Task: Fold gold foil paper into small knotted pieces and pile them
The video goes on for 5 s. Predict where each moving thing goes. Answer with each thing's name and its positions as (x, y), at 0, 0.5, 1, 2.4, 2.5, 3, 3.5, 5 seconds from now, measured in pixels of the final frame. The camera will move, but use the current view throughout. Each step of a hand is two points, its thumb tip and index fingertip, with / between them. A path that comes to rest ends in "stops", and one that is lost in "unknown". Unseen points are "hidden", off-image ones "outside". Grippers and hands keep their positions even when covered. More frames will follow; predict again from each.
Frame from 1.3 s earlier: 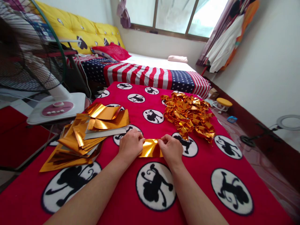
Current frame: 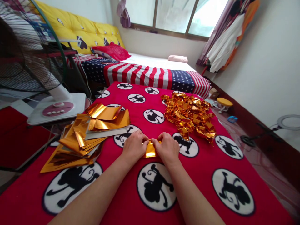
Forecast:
left hand: (148, 140)/(148, 143) (148, 140)/(148, 142) (153, 148)/(157, 145) (142, 143)/(138, 143) (142, 142)/(138, 143) (142, 140)/(141, 142) (141, 141)/(140, 144) (141, 137)/(141, 140)
right hand: (154, 138)/(159, 140) (162, 139)/(162, 140) (161, 138)/(161, 140) (161, 138)/(161, 137) (161, 137)/(160, 137) (160, 136)/(161, 137) (158, 137)/(155, 134) (153, 139)/(152, 141)

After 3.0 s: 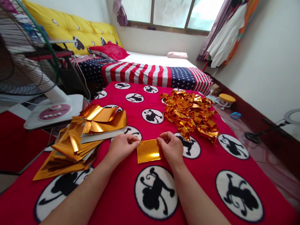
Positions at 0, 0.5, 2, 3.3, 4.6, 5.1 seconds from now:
gold foil sheet with white backing: (150, 151) (149, 150) (148, 151) (149, 156) (144, 143) (148, 134)
left hand: (139, 142)/(139, 144) (138, 143)/(138, 146) (139, 139)/(139, 142) (139, 142)/(139, 145) (137, 132)/(138, 133) (141, 137)/(140, 126)
right hand: (159, 137)/(160, 139) (157, 139)/(153, 136) (151, 141)/(150, 143) (152, 145)/(152, 150) (152, 140)/(153, 134) (162, 138)/(155, 136)

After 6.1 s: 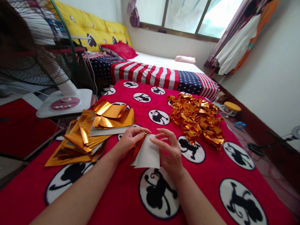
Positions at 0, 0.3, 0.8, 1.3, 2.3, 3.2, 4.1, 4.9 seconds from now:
gold foil sheet with white backing: (148, 152) (162, 132) (156, 135) (156, 141) (156, 136) stops
left hand: (148, 133)/(150, 132) (138, 123)/(141, 121) (145, 142)/(153, 129) (144, 141)/(151, 139) (152, 144)/(154, 140) (149, 138)/(149, 139) (147, 137)/(149, 138) (147, 136)/(148, 138)
right hand: (159, 145)/(151, 140) (175, 137)/(171, 131) (165, 144)/(160, 141) (163, 148)/(157, 146) (162, 141)/(160, 143) (165, 139)/(166, 143) (167, 141)/(167, 144) (168, 141)/(167, 144)

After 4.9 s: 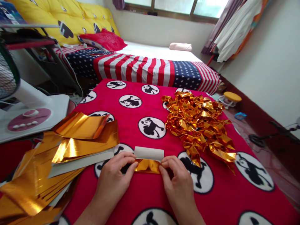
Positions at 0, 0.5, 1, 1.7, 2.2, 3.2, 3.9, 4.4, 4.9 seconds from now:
left hand: (135, 161)/(137, 163) (134, 160)/(134, 164) (134, 159)/(135, 163) (133, 159)/(134, 164) (132, 160)/(133, 165) (132, 160)/(137, 161) (140, 164)/(136, 161) (143, 166)/(136, 161) (142, 166)/(136, 161)
right hand: (164, 165)/(162, 170) (164, 164)/(162, 170) (164, 162)/(166, 170) (163, 162)/(166, 170) (163, 162)/(165, 170) (164, 163)/(159, 164) (158, 165)/(159, 164) (160, 169)/(158, 163) (140, 194)/(152, 162)

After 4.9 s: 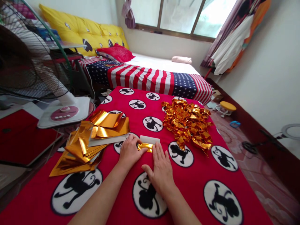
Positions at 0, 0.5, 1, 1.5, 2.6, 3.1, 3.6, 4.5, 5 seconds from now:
left hand: (145, 148)/(141, 144) (175, 162)/(171, 145) (161, 157)/(158, 139) (149, 156)/(150, 140) (171, 165)/(165, 144) (149, 158)/(145, 140) (143, 153)/(143, 137) (142, 146)/(141, 140) (143, 145)/(143, 141)
right hand: (143, 163)/(152, 146) (149, 159)/(149, 146) (150, 161)/(153, 145) (152, 158)/(155, 141) (154, 161)/(155, 146) (151, 162)/(156, 147) (158, 160)/(164, 144) (156, 150)/(158, 152) (156, 150)/(158, 153)

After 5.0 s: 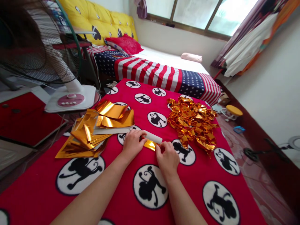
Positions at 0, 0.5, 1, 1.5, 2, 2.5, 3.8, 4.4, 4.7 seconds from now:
left hand: (146, 139)/(146, 135) (153, 149)/(155, 144) (148, 142)/(151, 143) (147, 144)/(148, 145) (147, 142)/(148, 142) (145, 135)/(145, 133) (145, 147)/(147, 148) (146, 150)/(146, 151) (145, 148)/(145, 150)
right hand: (158, 145)/(160, 148) (162, 144)/(162, 144) (159, 149)/(155, 146) (154, 149)/(152, 147) (156, 144)/(154, 145) (160, 141)/(160, 136) (154, 148)/(151, 146) stops

